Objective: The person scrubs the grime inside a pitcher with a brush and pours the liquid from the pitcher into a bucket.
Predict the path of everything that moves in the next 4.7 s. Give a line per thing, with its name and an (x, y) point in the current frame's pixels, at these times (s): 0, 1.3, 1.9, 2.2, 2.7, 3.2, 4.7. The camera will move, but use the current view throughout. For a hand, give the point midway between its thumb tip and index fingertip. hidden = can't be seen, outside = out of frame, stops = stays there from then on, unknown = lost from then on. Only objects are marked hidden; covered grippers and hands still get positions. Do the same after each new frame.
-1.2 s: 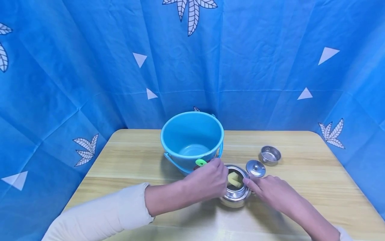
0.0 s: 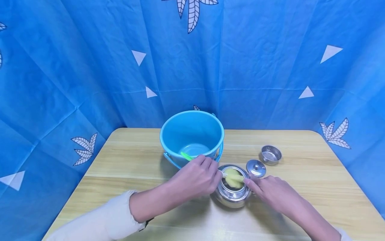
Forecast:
yellow sponge brush with green handle: (218, 171) (212, 171) (208, 172) (205, 172) (198, 170) (194, 172) (184, 178)
left hand: (210, 173) (202, 173) (198, 174) (193, 172) (185, 168) (181, 169) (170, 177)

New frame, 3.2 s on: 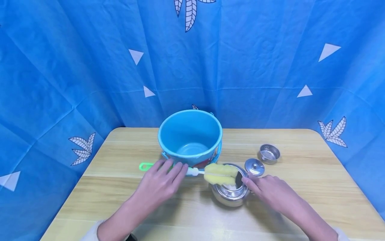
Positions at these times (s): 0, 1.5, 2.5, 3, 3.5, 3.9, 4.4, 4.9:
yellow sponge brush with green handle: (192, 171) (182, 178) (166, 179) (164, 183) (158, 192) (150, 190) (142, 187) (140, 183)
left hand: (179, 169) (168, 176) (153, 182) (153, 187) (148, 192) (138, 192) (133, 189) (131, 184)

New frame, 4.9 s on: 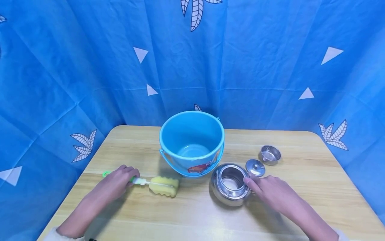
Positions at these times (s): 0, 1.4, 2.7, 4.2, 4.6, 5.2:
left hand: (132, 182) (150, 182) (191, 193) (218, 177) stops

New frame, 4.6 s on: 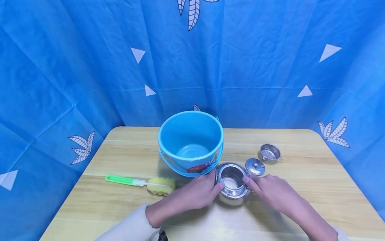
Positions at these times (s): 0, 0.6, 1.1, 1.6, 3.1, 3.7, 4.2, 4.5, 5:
round stainless steel pitcher: (232, 184) (232, 184) (233, 184) (237, 184) (247, 156) (230, 130) (213, 119) (206, 116) (200, 116)
left hand: (217, 176) (217, 174) (217, 173) (223, 174) (228, 144) (210, 117) (192, 110) (186, 111) (181, 112)
right hand: (243, 183) (243, 183) (244, 182) (250, 181) (263, 149) (246, 121) (228, 115) (219, 116) (215, 118)

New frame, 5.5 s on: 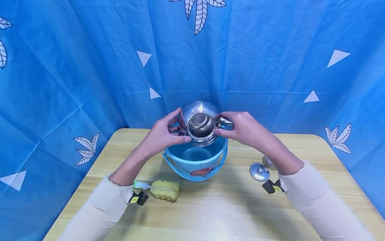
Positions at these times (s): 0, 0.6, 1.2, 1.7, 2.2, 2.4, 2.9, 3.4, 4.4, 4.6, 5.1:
left hand: (182, 122) (181, 124) (179, 126) (179, 128) stops
right hand: (214, 125) (209, 129) (208, 130) (209, 131) (209, 132) (210, 130) (212, 130) stops

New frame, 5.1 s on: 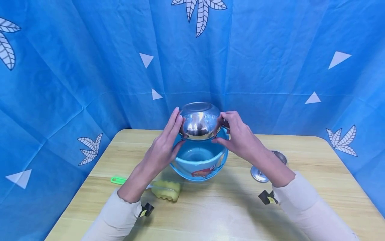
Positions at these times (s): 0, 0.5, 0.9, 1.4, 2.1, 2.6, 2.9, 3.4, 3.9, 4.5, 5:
round stainless steel pitcher: (200, 121) (199, 120) (198, 118) (197, 116) (198, 114) (197, 116) (200, 118) (203, 121) (204, 123) (209, 126) (216, 129)
left hand: (180, 131) (180, 129) (179, 128) (178, 126) (178, 125) (179, 124) (182, 125) (183, 125) (185, 126) (189, 128) (196, 129)
right hand: (214, 129) (214, 129) (214, 128) (215, 124) (215, 122) (213, 125) (214, 124) (216, 124) (221, 124) (226, 128) (231, 136)

